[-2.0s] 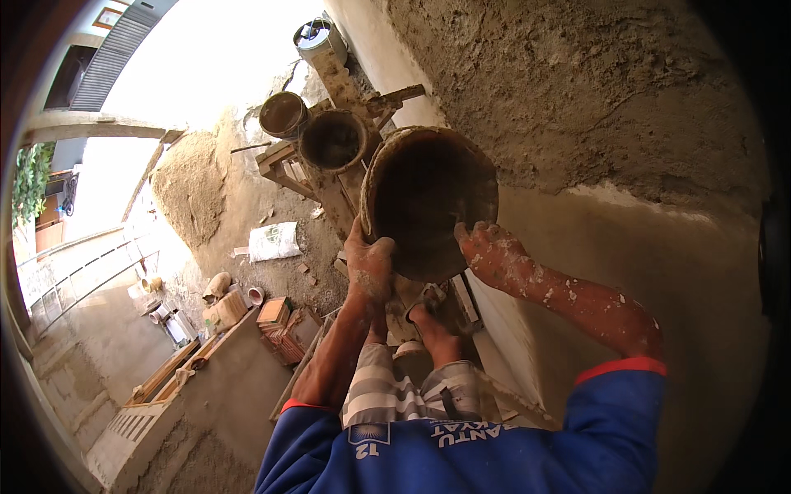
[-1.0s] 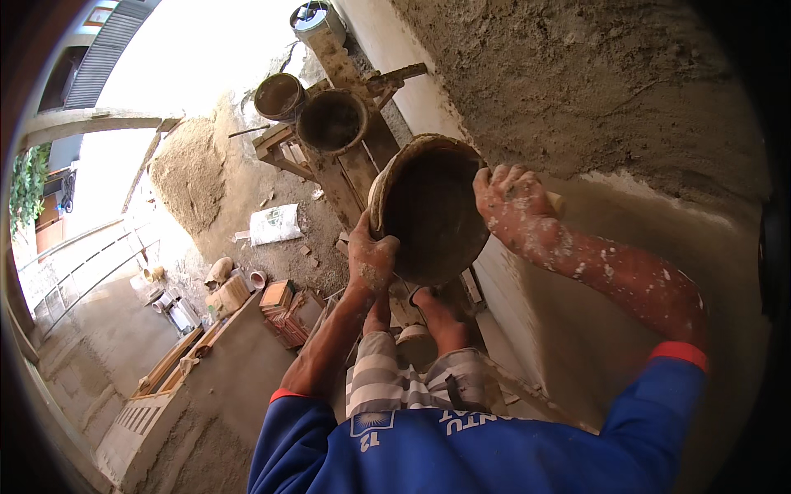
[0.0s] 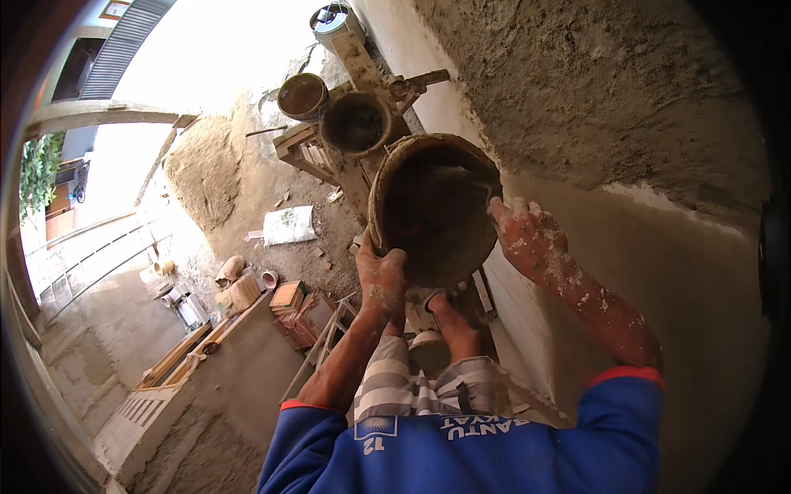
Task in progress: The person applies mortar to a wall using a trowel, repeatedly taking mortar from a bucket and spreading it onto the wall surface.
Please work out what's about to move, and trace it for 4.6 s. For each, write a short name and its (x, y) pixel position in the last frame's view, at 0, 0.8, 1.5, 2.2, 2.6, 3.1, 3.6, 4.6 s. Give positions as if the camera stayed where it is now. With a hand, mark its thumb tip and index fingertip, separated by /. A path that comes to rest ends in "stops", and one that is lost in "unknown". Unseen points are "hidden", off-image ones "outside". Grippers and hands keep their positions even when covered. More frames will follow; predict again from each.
mortar-caked plastic bucket: (435, 210) (458, 202) (466, 209) (498, 220) (436, 203) (437, 229) (533, 259) (447, 211)
wooden-handled pointed trowel: (484, 190) (485, 216) (506, 214) (530, 233) (503, 305) (661, 276) (549, 262) (567, 388)
left hand: (400, 251)/(391, 222) (420, 236)/(412, 201) (430, 243)/(421, 201) (448, 253)/(444, 212) (392, 250)/(381, 218) (397, 262)/(391, 233) (478, 287)/(477, 232) (388, 269)/(380, 226)
right hand: (497, 227)/(491, 208) (506, 243)/(498, 218) (524, 231)/(524, 213) (539, 261)/(552, 250) (550, 333)/(559, 296) (675, 320)/(688, 286) (559, 282)/(558, 258) (622, 412)/(636, 366)

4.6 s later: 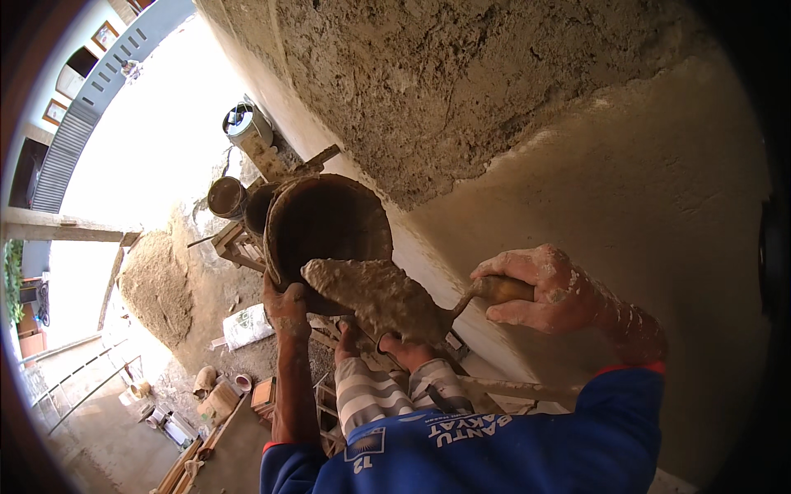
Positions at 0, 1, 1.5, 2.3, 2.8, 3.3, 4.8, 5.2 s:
mortar-caked plastic bucket: (328, 237) (361, 237) (354, 211) (305, 200) (286, 245) (332, 220) (296, 178) (262, 200)
wooden-handled pointed trowel: (423, 301) (407, 232) (394, 238) (349, 205) (538, 37) (383, 202) (339, 184) (268, 181)
left hand: (299, 286)/(288, 260) (336, 268)/(328, 235) (320, 261)/(311, 225) (275, 251)/(265, 226) (265, 288)/(254, 269) (302, 267)/(291, 239) (274, 224)/(265, 200) (249, 247)/(236, 230)
right hand: (495, 306)/(481, 265) (456, 246)/(441, 223) (398, 252)/(391, 234) (401, 237)/(397, 203) (554, 68)/(561, 52) (412, 224)/(404, 204) (364, 202)/(364, 184) (312, 192)/(302, 161)

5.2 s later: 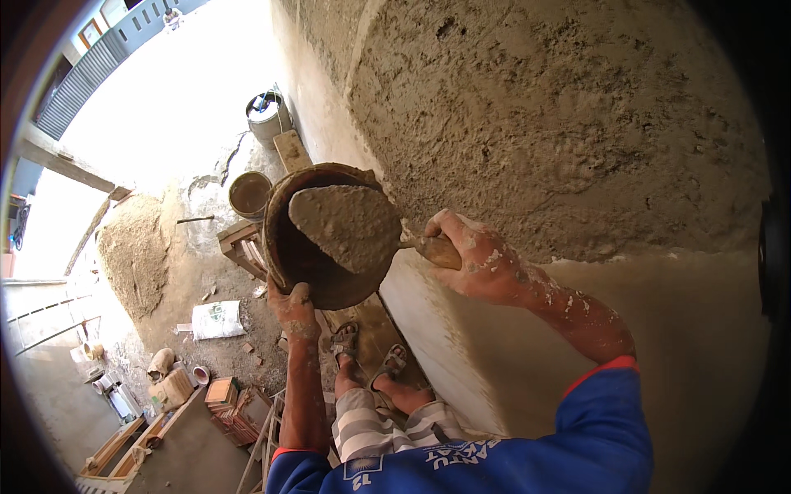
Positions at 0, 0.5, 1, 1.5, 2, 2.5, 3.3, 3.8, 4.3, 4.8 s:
mortar-caked plastic bucket: (330, 236) (297, 284) (382, 247) (449, 244) (432, 199) (378, 127) (290, 177) (376, 136) (405, 158) (425, 199)
wooden-handled pointed trowel: (381, 236) (550, 111) (437, 243) (501, 228) (435, 234) (418, 154) (517, 15) (415, 156) (455, 154) hidden
left hand: (305, 286)/(289, 260) (282, 322)/(267, 301) (346, 290)/(337, 261) (396, 280)/(386, 237) (386, 224)/(376, 187) (324, 159)/(323, 136) (261, 208)/(255, 189) (326, 172)/(322, 147) (376, 181)/(367, 148) (394, 240)/(383, 188)
right hand: (435, 267)/(431, 230) (546, 133)/(551, 123) (465, 273)/(461, 255) (504, 266)/(499, 240) (437, 260)/(433, 248) (437, 185)/(445, 164) (530, 27)/(536, 18) (427, 182)/(428, 158) (501, 181)/(495, 161) (439, 246)/(434, 233)

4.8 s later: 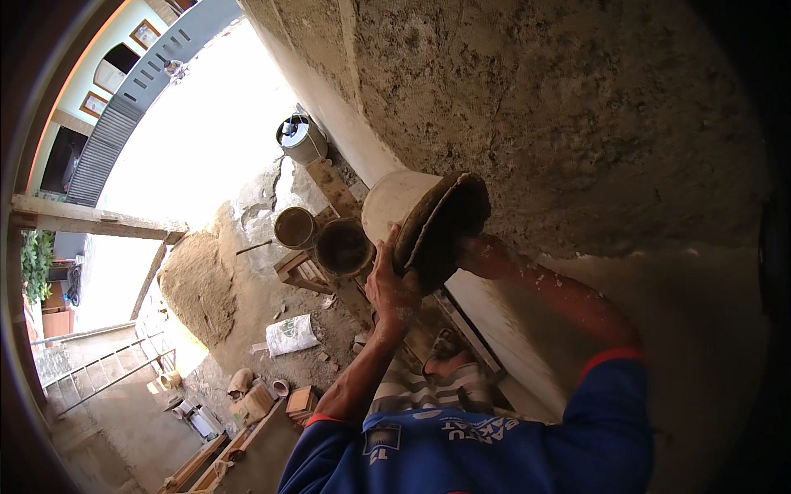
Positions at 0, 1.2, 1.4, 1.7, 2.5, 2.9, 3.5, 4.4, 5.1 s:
mortar-caked plastic bucket: (428, 230) (327, 234) (331, 247) (381, 234) (437, 243) (443, 248) (483, 257) (483, 263) (467, 267)
wooden-handled pointed trowel: hidden (431, 189) (630, 88) (497, 259) (485, 227) (503, 257) (487, 268) hidden hidden
left hand: (406, 273)/(388, 228) (307, 280)/(293, 259) (315, 291)/(299, 270) (353, 286)/(339, 262) (376, 298)/(365, 256) (381, 293)/(366, 255) (419, 299)/(402, 259) (437, 317)/(411, 265) (448, 300)/(425, 254)
right hand: (460, 260)/(454, 248) (501, 195)/(501, 170) (635, 132)/(638, 107) (519, 283)/(515, 259) (504, 260)/(499, 242) (519, 280)/(513, 265) (518, 289)/(512, 274) (550, 263)/(546, 226) (478, 305)/(475, 288)

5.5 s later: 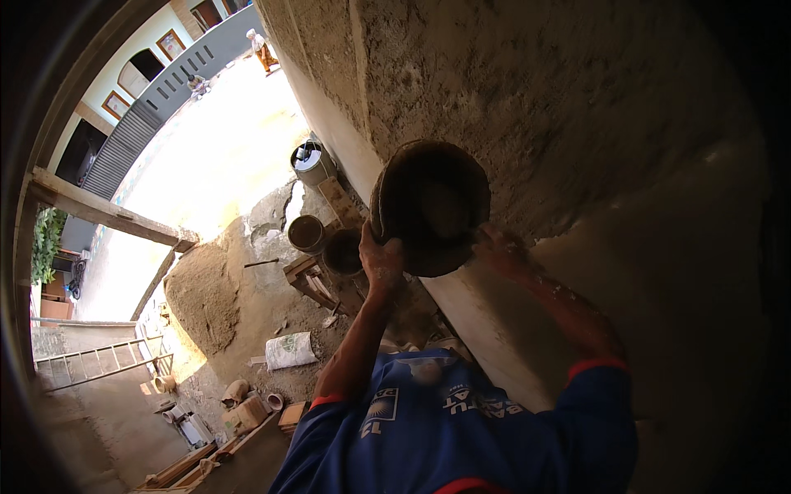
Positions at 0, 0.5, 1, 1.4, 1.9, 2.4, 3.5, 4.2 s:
mortar-caked plastic bucket: (430, 207) (353, 210) (393, 230) (396, 209) (396, 189) (427, 196) (431, 196) (446, 206)
wooden-handled pointed trowel: (461, 224) (394, 236) (538, 212) (430, 237) (431, 211) (450, 195) hidden hidden
left hand: (395, 239)/(380, 217) (337, 259)/(320, 241) (367, 267)/(353, 251) (378, 263)/(364, 240) (355, 228)/(347, 202) (383, 229)/(369, 198) (391, 231)/(380, 210) (412, 238)/(398, 203)
right hand: (475, 248)/(480, 228) (477, 242)/(457, 204) (556, 223)/(559, 198) (433, 246)/(428, 240) (461, 229)/(448, 217) (480, 220)/(467, 200) (479, 232)/(477, 217) (466, 233)/(460, 219)

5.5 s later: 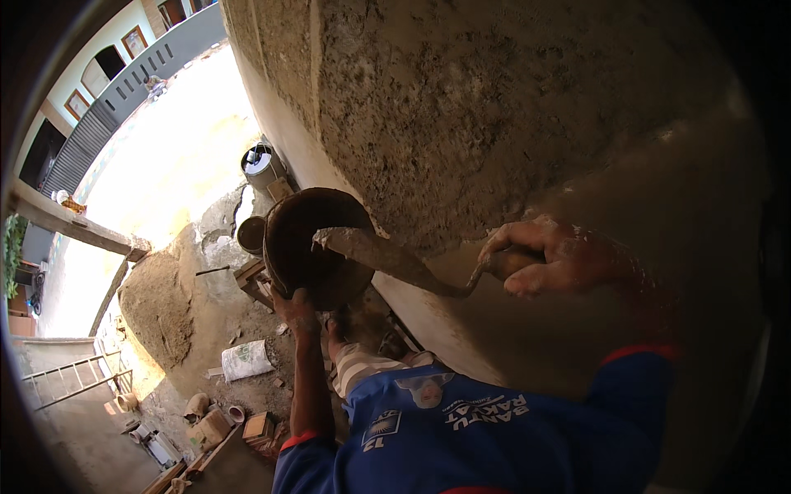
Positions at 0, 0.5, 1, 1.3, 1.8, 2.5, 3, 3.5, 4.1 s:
mortar-caked plastic bucket: (319, 247) (353, 247) (368, 208) (367, 199) (391, 200) (382, 177) (382, 178) (357, 205) (262, 303)
wooden-handled pointed trowel: (430, 270) (516, 249) (391, 251) (375, 214) (401, 189) (423, 195) (437, 193) (402, 261) (356, 299)
left hand: (299, 291)/(281, 277) (328, 294)/(312, 274) (341, 265)/(325, 244) (328, 253)/(317, 226) (343, 235)/(336, 202) (347, 234)/(323, 198) (353, 242)/(327, 208) (319, 248)/(301, 223) (264, 338)/(245, 331)
right hand: (506, 279)/(486, 246) (535, 256)/(533, 242) (380, 255)/(380, 248) (389, 239)/(381, 222) (436, 205)/(417, 188) (448, 218)/(438, 201) (450, 210)/(445, 194) (421, 259)/(409, 258) (422, 295)/(404, 264)

